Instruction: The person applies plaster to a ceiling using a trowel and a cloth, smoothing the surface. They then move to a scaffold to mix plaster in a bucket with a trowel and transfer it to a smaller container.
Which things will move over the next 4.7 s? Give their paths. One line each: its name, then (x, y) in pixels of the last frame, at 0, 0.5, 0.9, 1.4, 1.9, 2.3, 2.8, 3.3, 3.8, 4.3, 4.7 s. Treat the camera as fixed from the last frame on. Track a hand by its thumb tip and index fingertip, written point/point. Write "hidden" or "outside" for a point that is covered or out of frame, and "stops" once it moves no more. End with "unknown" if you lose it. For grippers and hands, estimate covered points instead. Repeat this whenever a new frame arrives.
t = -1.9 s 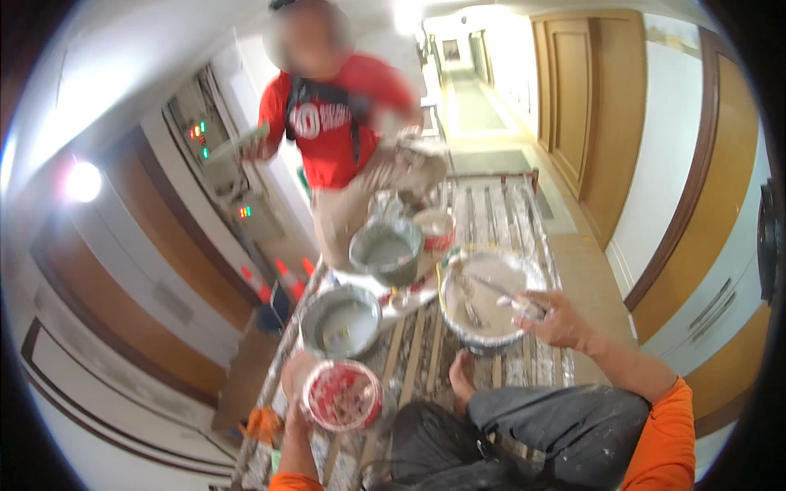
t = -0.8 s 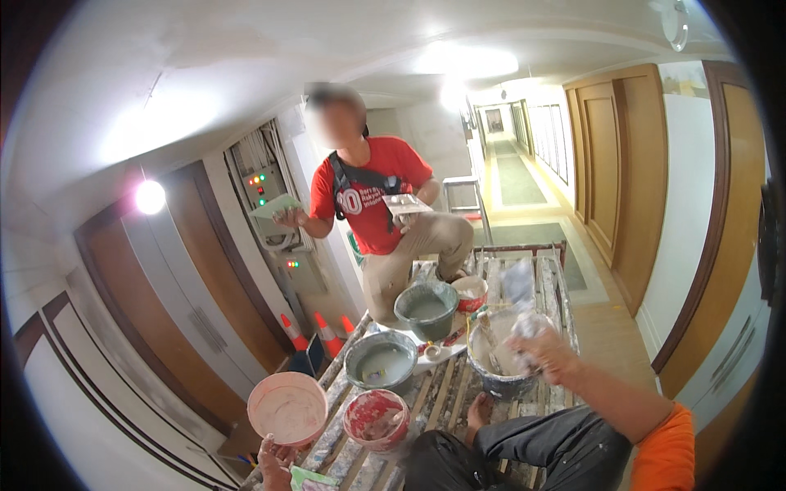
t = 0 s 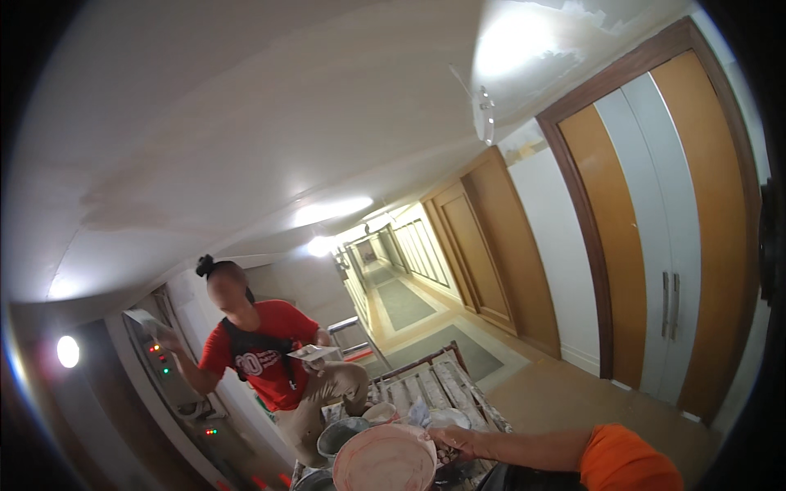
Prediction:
plaster-coated pink basin: (384, 460) (416, 431) (432, 426) (417, 442) (382, 469) outside outside stops
metal putty knife: (426, 422) (462, 397) (470, 395) (457, 403) (433, 444) (373, 482) outside outside outside outside outside
right hand: (421, 435)/(424, 445) (461, 402)/(460, 412) (468, 397)/(466, 403) (454, 412)/(456, 422) (426, 459)/(424, 467) outside outside outside outside outside outside

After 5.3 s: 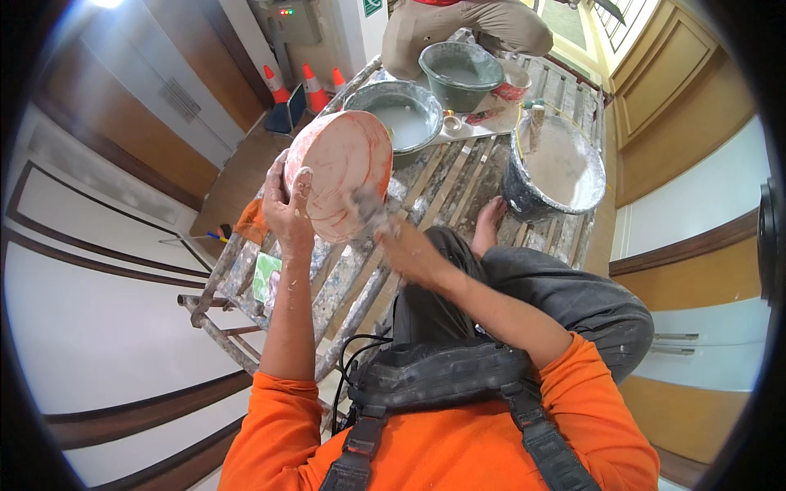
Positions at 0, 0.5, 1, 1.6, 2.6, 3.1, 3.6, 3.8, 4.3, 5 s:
plaster-coated pink basin: (340, 174) (332, 184) (338, 193) (335, 184) (329, 190) (341, 181) (331, 197) (333, 197) (329, 196) (358, 237)
metal putty knife: (372, 211) (349, 241) (387, 206) (385, 195) (341, 230) (370, 208) (375, 206) (354, 241) (366, 234) (384, 233)
left hand: (301, 173)/(286, 156) (290, 208)/(282, 184) (280, 215)/(273, 178) (293, 202)/(279, 174) (293, 241)/(269, 201) (318, 157)/(301, 143) (283, 192)/(283, 173) (281, 208)/(276, 183) (271, 223)/(268, 193) (293, 228)/(293, 204)
right hand: (377, 236)/(385, 225) (355, 261)/(359, 262) (394, 229)/(398, 221) (393, 222)/(402, 205) (354, 253)/(364, 231) (384, 237)/(388, 219) (382, 236)/(387, 218) (360, 261)/(368, 244) (369, 254)/(381, 236) (385, 248)/(381, 247)

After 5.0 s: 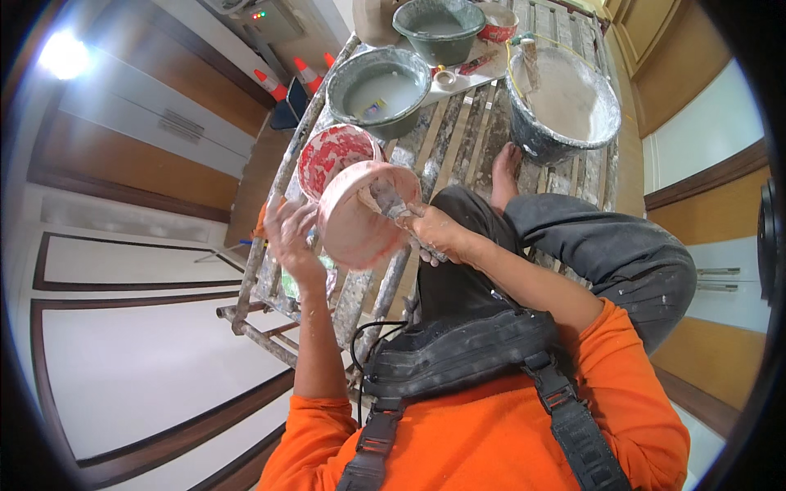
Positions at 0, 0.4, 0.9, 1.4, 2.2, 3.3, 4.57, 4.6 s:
plaster-coated pink basin: (367, 215) (380, 214) (299, 190) (313, 191) (327, 178) (251, 201) (264, 203) (263, 200)
metal putty knife: (393, 205) (406, 225) (360, 157) (356, 212) (375, 182) (380, 153) (393, 151) (386, 151)
left hand: (296, 221)/(293, 197) (361, 222)/(345, 199) (248, 173)/(236, 158) (284, 164)/(279, 157) (288, 173)/(283, 166) (220, 221)/(218, 211) (222, 228)/(225, 215) (227, 230)/(227, 216)
right hand: (396, 220)/(393, 221) (395, 227)/(396, 229) (376, 184)/(375, 155) (370, 229)/(377, 209) (386, 210)/(393, 187) (396, 167)/(383, 143) (418, 177)/(410, 171) (416, 181)/(409, 171)

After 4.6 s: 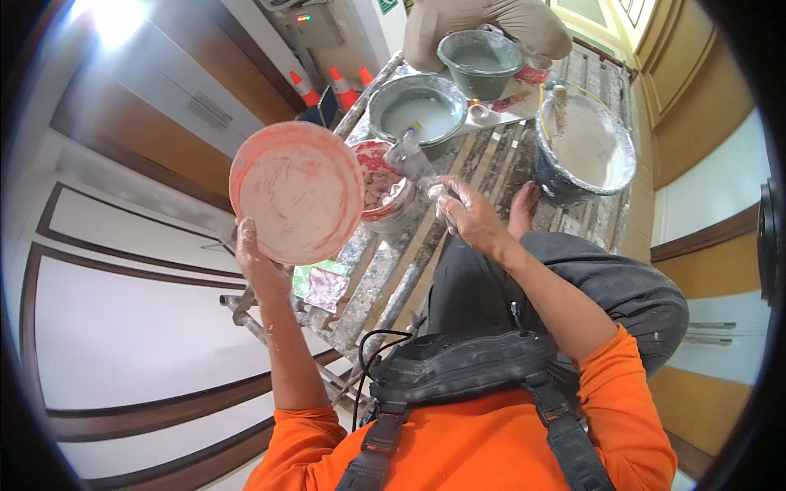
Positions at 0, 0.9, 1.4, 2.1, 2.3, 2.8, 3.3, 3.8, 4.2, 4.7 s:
plaster-coated pink basin: (296, 193) (306, 204) (308, 203) (316, 203) (323, 191) (336, 189) (339, 188) stops
metal putty knife: (418, 167) (424, 179) (381, 167) (413, 195) (407, 179) (374, 221) (374, 227) (377, 231) (391, 226) (391, 211)
left hand: (257, 214)/(257, 202) (259, 203)/(267, 201) (268, 198)/(270, 195) (266, 204)/(268, 189) (272, 210)/(270, 187) (309, 226)/(286, 197) (322, 234)/(290, 206) (324, 233)/(290, 208) (327, 239)/(291, 214) (313, 235)/(287, 205)
right hand: (442, 199)/(435, 189) (450, 194)/(437, 180) (416, 158)/(408, 158) (444, 203)/(429, 187) (429, 202)/(411, 182) (391, 241)/(387, 221) (391, 246)/(388, 227) (394, 247)/(391, 231) (396, 241)/(398, 224) (406, 227)/(403, 208)

